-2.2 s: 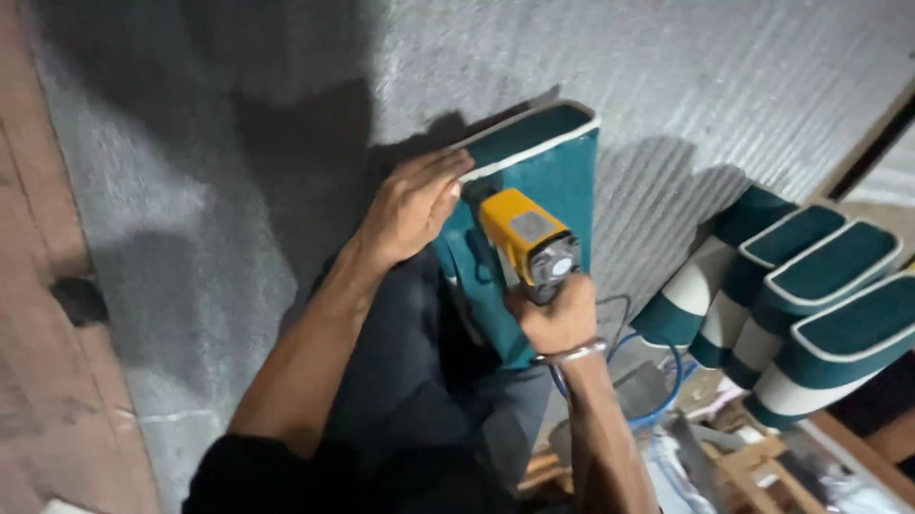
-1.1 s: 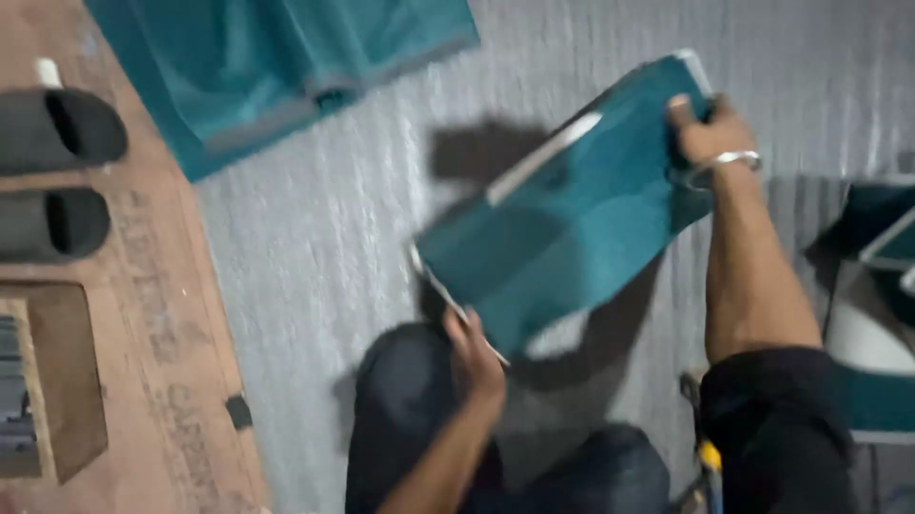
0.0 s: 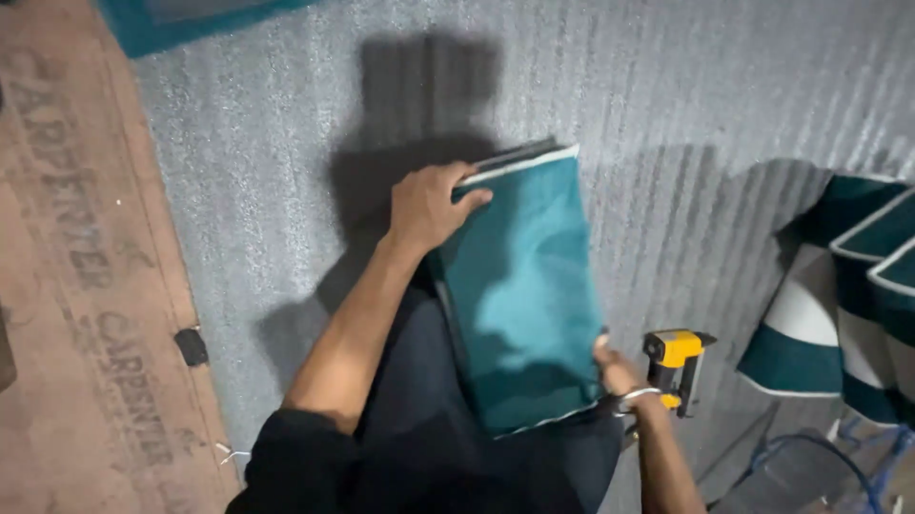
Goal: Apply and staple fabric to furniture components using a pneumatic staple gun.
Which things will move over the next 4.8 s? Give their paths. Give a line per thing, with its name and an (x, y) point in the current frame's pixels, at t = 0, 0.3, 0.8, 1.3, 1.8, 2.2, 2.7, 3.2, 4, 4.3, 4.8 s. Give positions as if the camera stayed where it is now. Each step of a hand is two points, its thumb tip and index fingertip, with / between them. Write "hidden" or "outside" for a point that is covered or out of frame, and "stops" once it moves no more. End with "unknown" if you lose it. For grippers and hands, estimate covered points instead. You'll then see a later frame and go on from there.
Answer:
teal upholstered panel with white piping: (519, 290) (508, 295) (495, 275) (490, 268) (488, 268) (487, 268) (493, 271) (491, 274) (495, 275) (488, 284) (476, 268)
yellow pneumatic staple gun: (673, 366) (673, 366) (673, 366) (673, 366) (673, 366) (673, 366) (673, 366) (673, 366) (673, 366) (653, 378) (676, 396)
left hand: (490, 198)/(471, 174) (482, 213)/(474, 186) (476, 208)/(468, 187) (485, 201)/(466, 188) (455, 211)/(440, 197) (447, 201)/(434, 188) (476, 200)/(471, 188) (518, 207)/(501, 180) (535, 191)/(523, 178) (505, 193)/(493, 184) (392, 247)/(385, 213)
right hand: (606, 340)/(607, 350) (593, 252)/(603, 230) (519, 194)/(528, 181) (515, 191)/(521, 180) (533, 198)/(529, 186) (531, 186)/(543, 177) (522, 200)/(529, 187) (528, 195)/(537, 182) (565, 203)/(589, 186) (634, 406)/(660, 404) (666, 431)/(679, 416)

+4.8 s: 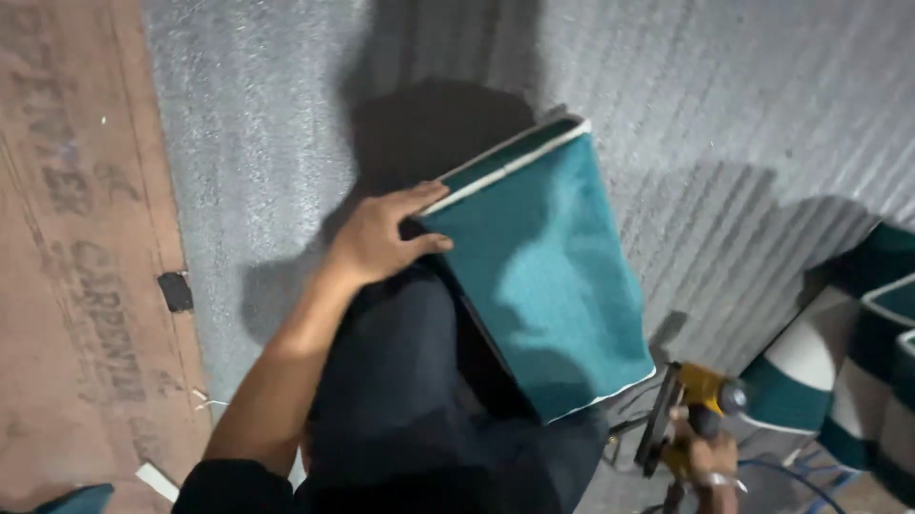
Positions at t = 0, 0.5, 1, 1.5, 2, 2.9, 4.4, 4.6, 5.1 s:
teal upholstered panel with white piping: (538, 271) (507, 242) (518, 232) (512, 226) (503, 222) (498, 235) stops
yellow pneumatic staple gun: (692, 411) (535, 320) (539, 320) (509, 296) (471, 254) (512, 258) (563, 238) (598, 245) (586, 244)
left hand: (448, 234)/(443, 192) (446, 216)/(441, 207) (455, 221)/(444, 218) (454, 208)/(431, 197) (434, 193)/(428, 174) (470, 200)/(463, 170) (501, 191)/(498, 164) (518, 185)/(515, 164) (521, 151)/(521, 142)
right hand: (675, 442)/(688, 429) (537, 375)/(543, 358) (531, 371)/(542, 363) (505, 348)/(518, 332) (486, 314)/(492, 296) (514, 309)/(526, 289) (556, 293)/(568, 267) (565, 299)/(577, 291) (558, 299)/(570, 288)

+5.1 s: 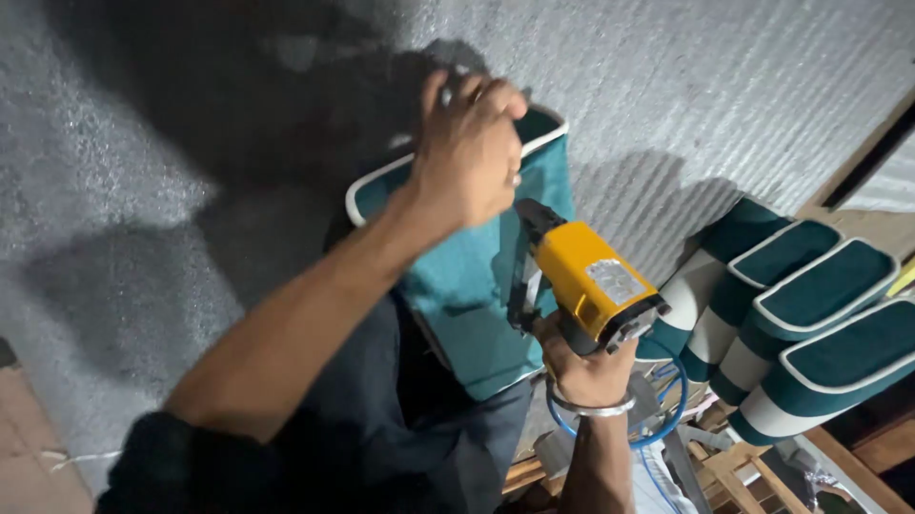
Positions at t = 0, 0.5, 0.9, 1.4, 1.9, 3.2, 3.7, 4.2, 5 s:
teal upholstered panel with white piping: (476, 257) (465, 265) (467, 267) (461, 285) (464, 286) (471, 317) (481, 281) (484, 260) (481, 257)
yellow pneumatic staple gun: (586, 283) (544, 267) (544, 270) (629, 276) (583, 268) (571, 381) (629, 402) stops
left hand: (504, 169)/(506, 160) (503, 169)/(517, 142) (506, 173)/(514, 152) (496, 218)/(496, 179) (503, 205)/(495, 187) (421, 248)/(368, 171) (560, 268)/(555, 267) (515, 278)/(521, 268) (549, 203)/(568, 204)
right hand: (544, 327)/(557, 316) (520, 310)/(533, 282) (522, 307)/(532, 282) (583, 318)/(591, 300) (556, 308)/(567, 280) (556, 381)/(575, 374) (478, 355)/(494, 346) (475, 344)/(485, 324) (442, 377)/(455, 362)

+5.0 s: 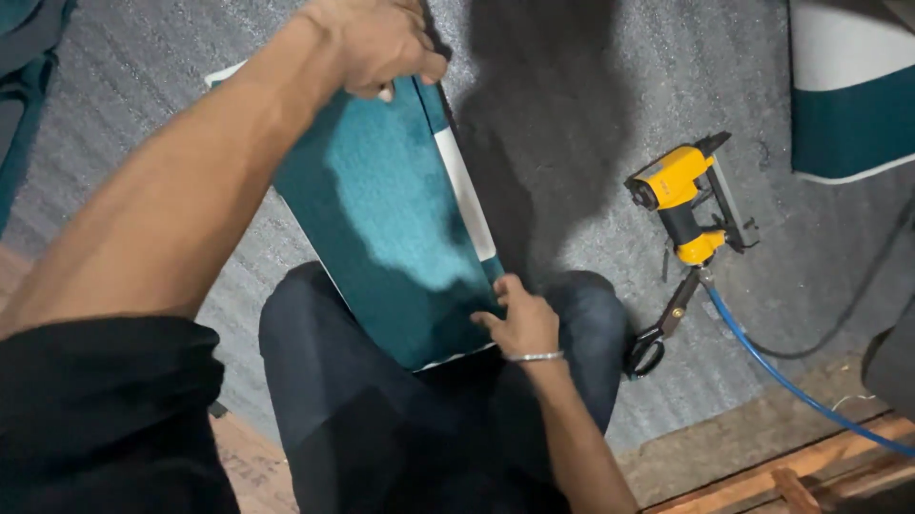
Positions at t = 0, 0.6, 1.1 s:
teal upholstered panel with white piping: (386, 193) (393, 191) (477, 143)
left hand: (396, 98)/(425, 78) (380, 99)/(319, 21) (462, 68)/(428, 0)
right hand: (476, 312)/(496, 292) (481, 280)/(515, 243) (486, 235)/(501, 223)

